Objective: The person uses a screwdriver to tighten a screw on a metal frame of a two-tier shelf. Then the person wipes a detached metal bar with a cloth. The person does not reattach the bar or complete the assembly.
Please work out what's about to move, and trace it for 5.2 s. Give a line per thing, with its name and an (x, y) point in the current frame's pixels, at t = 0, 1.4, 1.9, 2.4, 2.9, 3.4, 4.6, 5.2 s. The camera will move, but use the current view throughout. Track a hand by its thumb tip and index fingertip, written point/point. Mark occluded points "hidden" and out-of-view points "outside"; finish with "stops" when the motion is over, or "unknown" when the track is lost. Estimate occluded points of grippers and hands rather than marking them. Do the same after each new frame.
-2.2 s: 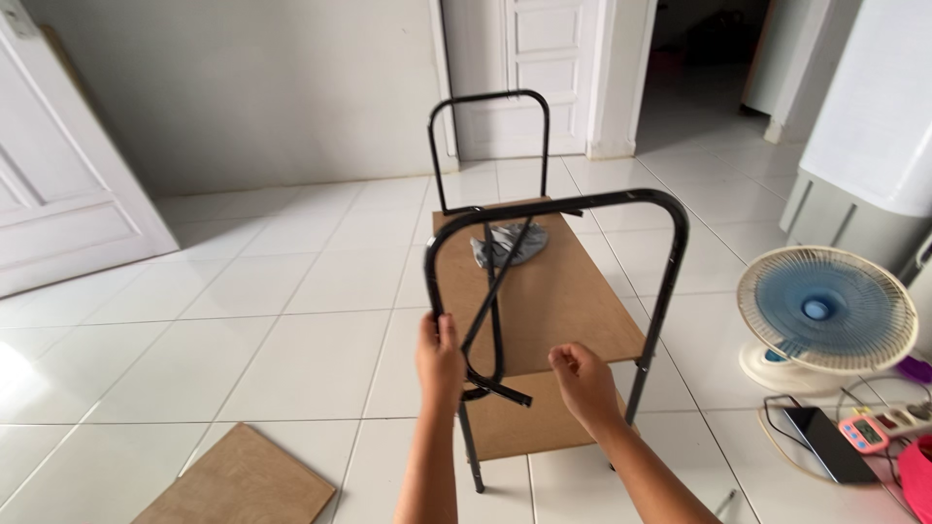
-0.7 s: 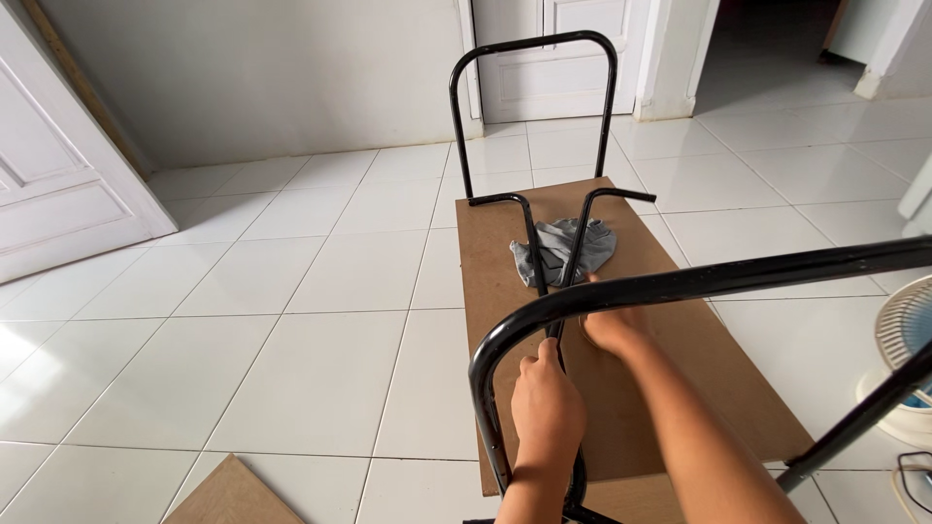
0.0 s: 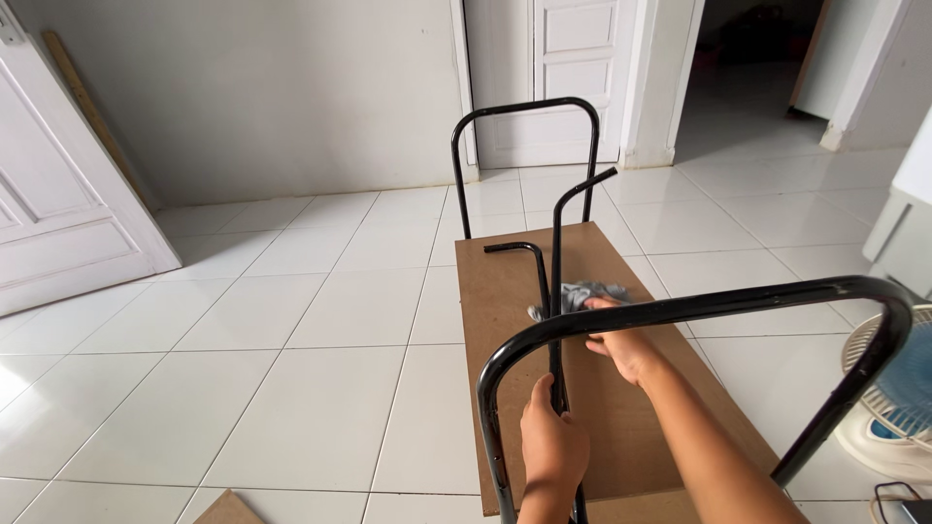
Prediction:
black metal bar with bent ends: (556, 335) (536, 413) (608, 498) (494, 515) outside outside outside outside
gray cloth: (582, 298) (661, 500) outside outside outside outside outside outside
left hand: (558, 421)/(546, 377) (555, 516)/(534, 462) outside outside (387, 434)/(428, 441) (742, 490)/(773, 494) outside outside
right hand: (591, 311)/(583, 304) (679, 477)/(662, 447) (669, 517)/(631, 428) (584, 511)/(566, 462) outside outside outside outside

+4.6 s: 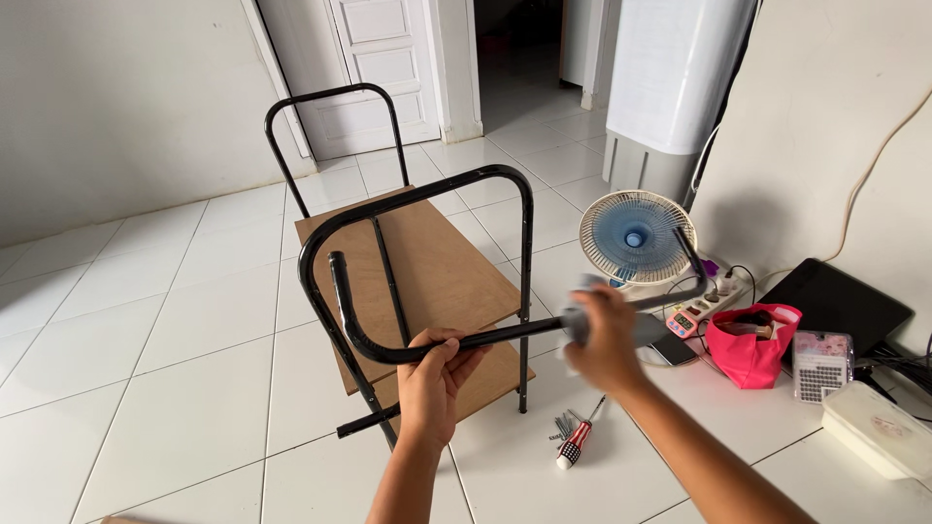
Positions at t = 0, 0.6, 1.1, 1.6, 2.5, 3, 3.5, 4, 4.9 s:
black metal bar with bent ends: (539, 326) (534, 364) (541, 343) (549, 339) (544, 339) (553, 381) (474, 346) (471, 360) (512, 349)
gray cloth: (590, 317) (589, 327) (587, 346) (590, 341) (617, 329) (518, 382) (608, 320) (521, 366) (557, 347)
left hand: (450, 342)/(460, 339) (463, 359)/(472, 360) (466, 350)/(475, 351) (471, 346)/(480, 350) (320, 325)/(312, 341) (348, 358)/(387, 375) (232, 377)/(289, 383) (276, 360)/(331, 372) (301, 326)/(327, 329)
right hand: (578, 340)/(572, 297) (609, 301)/(608, 279) (598, 309)/(611, 285) (592, 303)/(594, 289) (619, 334)/(613, 298) (523, 391)/(497, 351) (590, 332)/(593, 285) (513, 356)/(514, 319) (549, 347)/(544, 310)

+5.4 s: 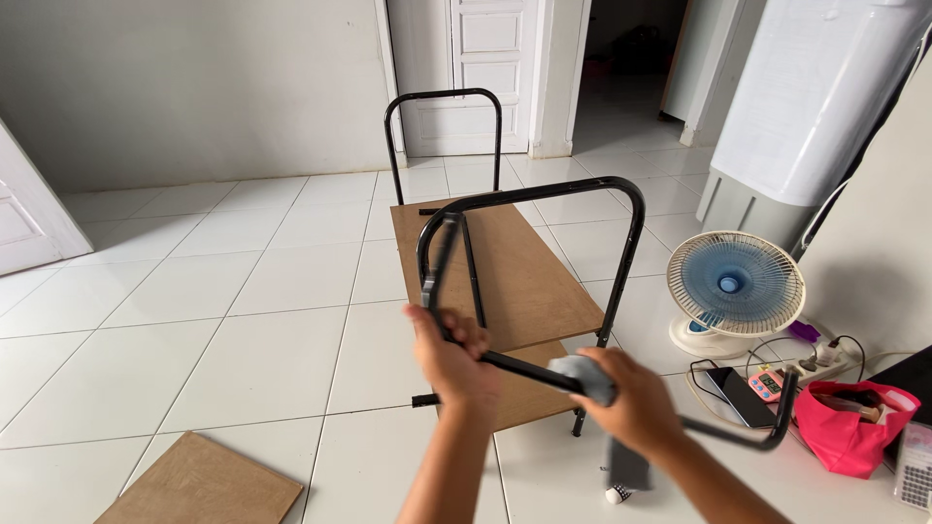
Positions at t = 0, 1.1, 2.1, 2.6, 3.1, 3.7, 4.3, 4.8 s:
black metal bar with bent ends: (590, 387) (523, 373) (485, 386) (455, 379) (449, 401) (464, 392) (483, 389) (579, 373)
gray cloth: (600, 396) (648, 364) (638, 343) (653, 386) (668, 317) (583, 400) (589, 411) (601, 402)
left hand: (400, 308)/(447, 330) (551, 339)/(526, 314) (566, 376)/(532, 380) (545, 377)/(514, 379) (550, 395)/(521, 403) (557, 383)/(537, 390) (572, 396)/(551, 393) (585, 385)/(558, 388)
right hand: (576, 398)/(584, 353) (645, 377)/(627, 331) (625, 368)/(641, 326) (653, 358)/(664, 330) (732, 296)/(742, 275) (590, 405)/(581, 362) (615, 399)/(600, 371) (631, 382)/(619, 362)

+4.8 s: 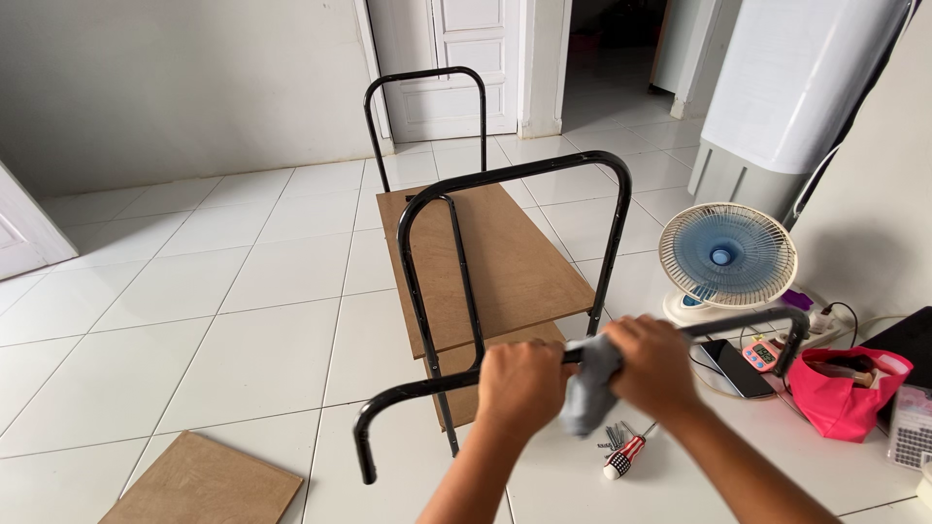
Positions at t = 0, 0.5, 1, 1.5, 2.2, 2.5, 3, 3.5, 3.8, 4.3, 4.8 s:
black metal bar with bent ends: (568, 354) (545, 365) (539, 346) (553, 345) (568, 354) (565, 333) (556, 344) (636, 335) (696, 346) (621, 323) (608, 310)
gray cloth: (591, 381) (645, 365) (584, 351) (650, 361) (620, 376) (686, 373) (717, 413) (667, 366) (615, 373) (676, 355) (716, 351)
left hand: (574, 365)/(547, 369) (545, 375)/(518, 366) (545, 356)/(520, 350) (551, 355)/(527, 348) (534, 353)/(506, 373) (506, 329)/(482, 324) (351, 293)/(355, 293) (443, 322)/(454, 321) (503, 335)/(515, 338) (456, 275)/(472, 286) (426, 263)/(444, 274)
right hand: (621, 360)/(607, 340) (685, 325)/(673, 306) (596, 377)/(593, 335) (653, 354)/(647, 318) (628, 369)/(614, 331) (676, 355)/(670, 327) (694, 386)/(669, 364) (657, 349)/(652, 320) (613, 366)/(604, 335) (675, 341)/(678, 314) (711, 338)/(720, 309)

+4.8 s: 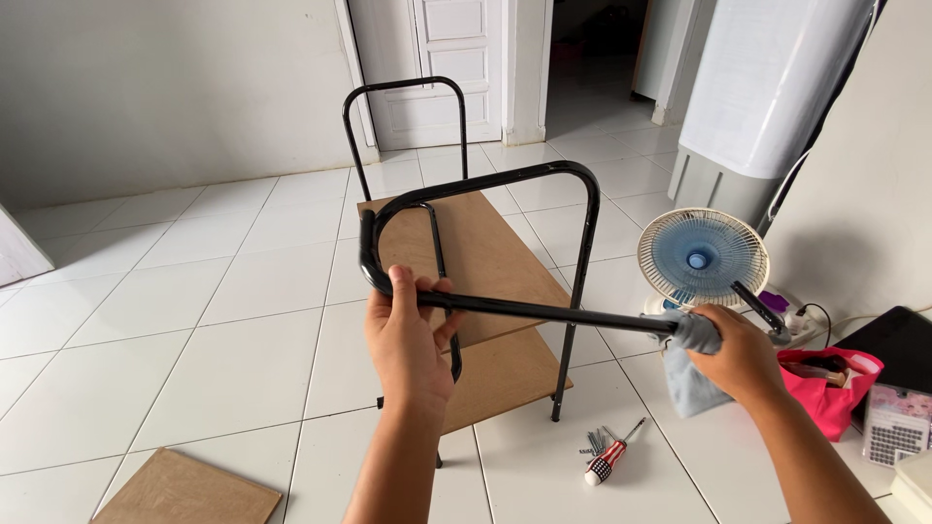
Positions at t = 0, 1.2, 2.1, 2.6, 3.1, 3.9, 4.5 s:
black metal bar with bent ends: (582, 316) (399, 353) (441, 268) (572, 375) (494, 369) (462, 363) (475, 383)
gray cloth: (692, 354) (571, 355) (655, 327) (630, 318) (654, 352) (710, 332) (582, 364)
left hand: (399, 273)/(417, 283) (352, 346)/(367, 350) (470, 287)/(458, 254) (589, 376)/(579, 360) (537, 380)/(510, 372) (505, 365)/(486, 361) (520, 367)/(515, 368)
right hand: (687, 341)/(695, 312) (577, 347)/(576, 319) (664, 317)/(673, 292) (648, 345)/(659, 295) (656, 354)/(659, 321) (695, 325)/(718, 306) (582, 375)/(577, 344)

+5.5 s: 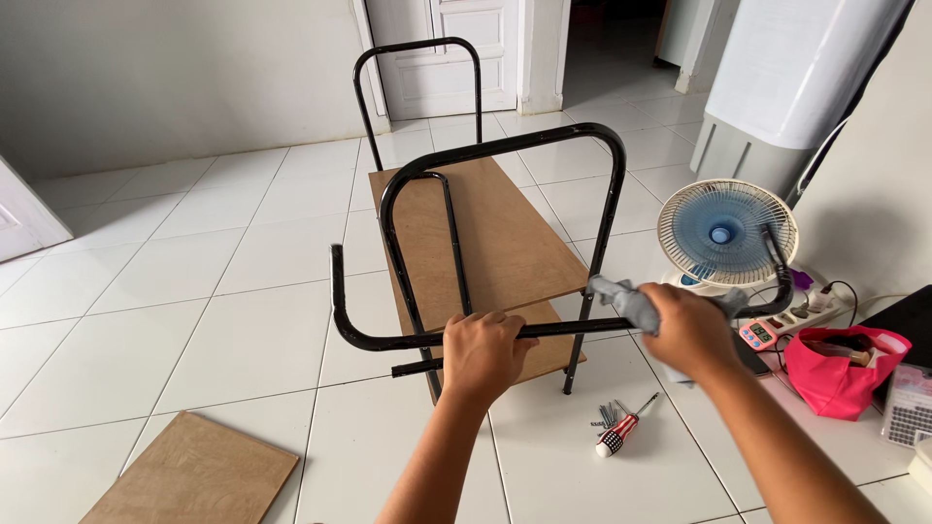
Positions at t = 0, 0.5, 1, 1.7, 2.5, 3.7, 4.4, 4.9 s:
black metal bar with bent ends: (561, 329) (548, 332) (595, 335) (578, 339) (556, 331) (537, 328) (511, 326) (493, 308)
gray cloth: (638, 309) (634, 313) (571, 333) (586, 329) (606, 323) (577, 330) (579, 319) (678, 285)
left hand: (534, 340)/(512, 342) (533, 342)/(504, 349) (562, 348)/(525, 366) (546, 348)/(528, 337) (473, 312)/(487, 316) (500, 323)/(502, 318) (502, 343)/(473, 331) (463, 325)/(433, 324)
right hand: (637, 330)/(635, 289) (639, 331)/(642, 291) (577, 346)/(570, 315) (589, 342)/(587, 311) (611, 337)/(607, 303) (576, 343)/(574, 310) (588, 330)/(580, 300) (669, 299)/(695, 260)

